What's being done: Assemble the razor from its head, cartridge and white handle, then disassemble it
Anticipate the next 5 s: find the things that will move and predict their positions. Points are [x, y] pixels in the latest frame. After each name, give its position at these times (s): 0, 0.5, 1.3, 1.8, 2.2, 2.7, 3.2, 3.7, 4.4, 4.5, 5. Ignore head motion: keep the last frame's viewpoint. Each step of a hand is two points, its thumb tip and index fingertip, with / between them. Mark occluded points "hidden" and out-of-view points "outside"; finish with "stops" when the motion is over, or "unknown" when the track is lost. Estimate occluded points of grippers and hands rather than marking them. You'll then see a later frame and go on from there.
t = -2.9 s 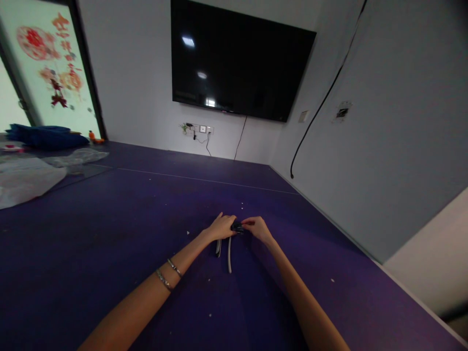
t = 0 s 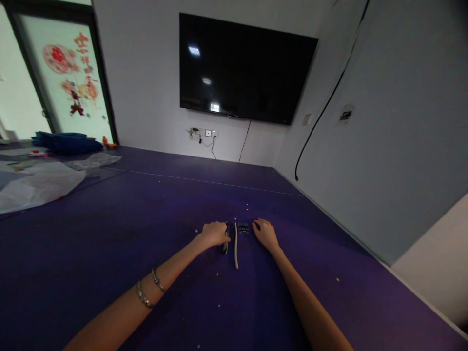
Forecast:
black and silver razor: [226, 240] [225, 238] [235, 225] [252, 228] [292, 239] [301, 243] [302, 244] stops
long white handle: [236, 245] [236, 245] [236, 245] [236, 245] [236, 245] [240, 246] [238, 239] [253, 239] [319, 245] [320, 248] [316, 249]
left hand: [229, 240]/[225, 236] [230, 241]/[226, 241] [236, 232]/[231, 236] [250, 235]/[243, 239] [241, 243]/[234, 246] [241, 244]/[236, 246] [236, 236]/[231, 241] [249, 238]/[245, 239] [242, 231]/[239, 225] [241, 232]/[240, 223] [243, 233]/[244, 221]
right hand: [254, 224]/[253, 221] [255, 224]/[253, 222] [244, 222]/[242, 222] [250, 228]/[251, 227] [288, 234]/[288, 237] [302, 242]/[299, 241] [297, 238]/[293, 236] [246, 227]/[249, 229] [311, 236]/[309, 238] [315, 239]/[313, 243] [311, 242]/[310, 244]

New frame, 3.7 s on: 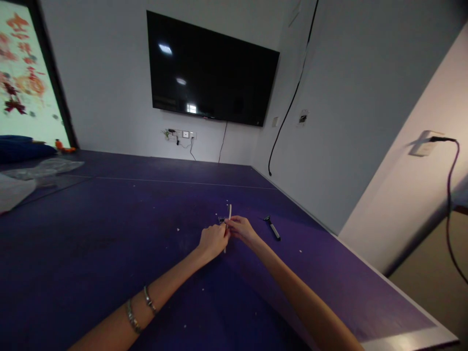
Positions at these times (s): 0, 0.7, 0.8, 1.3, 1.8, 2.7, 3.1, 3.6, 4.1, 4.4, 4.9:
long white handle: [228, 226] [285, 227] [286, 229] [284, 231] stops
small dark razor cartridges: [222, 220] [222, 220] [222, 220] [225, 222] [226, 222] [265, 222] [288, 230] stops
left hand: [228, 229]/[224, 232] [222, 225]/[219, 220] [221, 226]/[220, 218] [223, 227]/[224, 216] [224, 226]/[225, 216] [231, 228]/[231, 213] [219, 229]/[220, 217] [215, 230]/[217, 219] [187, 227]/[188, 221] [173, 229]/[173, 223] [172, 230]/[172, 223]
right hand: [225, 220]/[227, 221] [281, 221]/[279, 224] [284, 224]/[283, 227] [282, 227]/[281, 229] [272, 217]/[271, 216] [268, 227]/[263, 217] [294, 232]/[287, 224] [295, 232]/[286, 222] [274, 222]/[268, 215] [253, 232]/[247, 224] [245, 236]/[242, 229]

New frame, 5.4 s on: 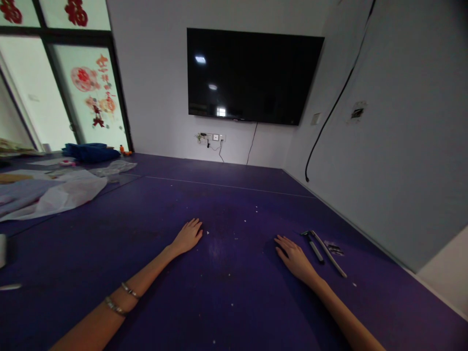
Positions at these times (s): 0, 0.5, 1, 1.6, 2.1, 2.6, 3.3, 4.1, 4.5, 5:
black and silver razor: [315, 249] [315, 249] [315, 249] [315, 249] [316, 249] [316, 250] [268, 231] [244, 233] [232, 232] [232, 230]
left hand: [202, 231]/[203, 224] [202, 231]/[202, 224] [201, 231]/[202, 223] [202, 230]/[202, 223] [201, 230]/[202, 223] [203, 228]/[202, 222] [263, 228]/[260, 238] [243, 224]/[240, 233] [233, 227]/[228, 231] [236, 230]/[228, 230]
right hand: [278, 249]/[274, 240] [277, 250]/[274, 240] [277, 248]/[274, 239] [316, 246]/[317, 249] [320, 253]/[316, 253] [318, 252]/[315, 252] [270, 234]/[266, 237] [258, 243]/[256, 243] [294, 256]/[289, 252] [316, 256]/[311, 258]

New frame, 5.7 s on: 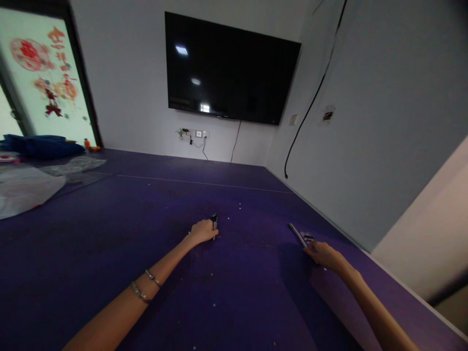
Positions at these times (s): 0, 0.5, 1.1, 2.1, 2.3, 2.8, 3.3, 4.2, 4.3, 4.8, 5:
long white handle: [303, 243] [286, 238] [231, 233] stops
small dark razor cartridges: [308, 238] [308, 238] [308, 238] [308, 238] [308, 237] [309, 236] [308, 235] [242, 226] stops
left hand: [217, 231]/[212, 234] [212, 222]/[211, 229] [213, 224]/[212, 229] stops
right hand: [305, 248]/[311, 255] [286, 241]/[290, 252] [231, 237]/[235, 240] [272, 229]/[274, 233] [298, 232]/[298, 230] [306, 239]/[305, 230] [305, 239]/[303, 228] [237, 230]/[241, 219] stops

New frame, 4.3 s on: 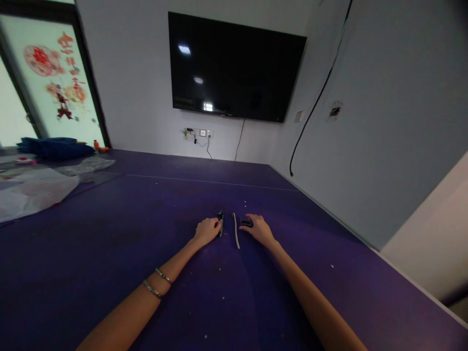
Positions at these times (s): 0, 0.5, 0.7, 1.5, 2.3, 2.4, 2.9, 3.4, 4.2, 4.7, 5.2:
black and silver razor: [222, 224] [221, 224] [222, 225] [221, 224] [220, 226] [220, 226] [220, 226] [220, 226] [222, 226] [213, 219] [208, 222]
left hand: [220, 222]/[219, 228] [221, 222]/[219, 228] [221, 222]/[218, 228] [223, 228]/[219, 232] [204, 215]/[201, 208] [202, 216]/[200, 210] [203, 217]/[201, 212] [202, 215]/[201, 212] [226, 221]/[222, 221] [215, 211]/[217, 218] [212, 215]/[214, 219]
right hand: [241, 227]/[245, 216] [241, 228]/[244, 217] [242, 228]/[245, 217] [245, 226]/[248, 216] [262, 223]/[261, 219] stops

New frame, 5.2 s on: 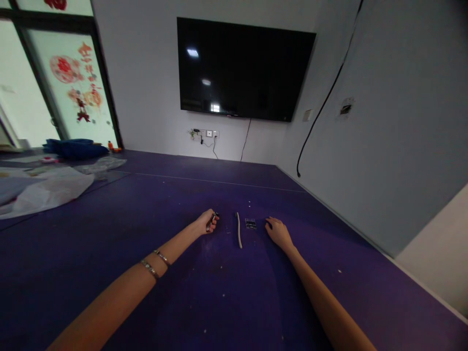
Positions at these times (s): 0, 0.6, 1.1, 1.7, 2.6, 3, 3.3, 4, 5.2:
black and silver razor: [212, 220] [215, 224] [215, 220] [216, 215] [232, 211] [233, 211] [234, 212] [236, 206] [236, 208]
long white handle: [239, 230] [239, 230] [239, 230] [239, 230] [239, 230] [239, 230] [239, 231] [261, 196] [255, 200]
right hand: [267, 224]/[266, 220] [268, 224]/[266, 220] [268, 224]/[266, 220] [267, 224]/[266, 220] [269, 222]/[267, 217] [246, 222]/[250, 228] [235, 227]/[241, 234] [269, 203]/[264, 202] [268, 203]/[262, 200]

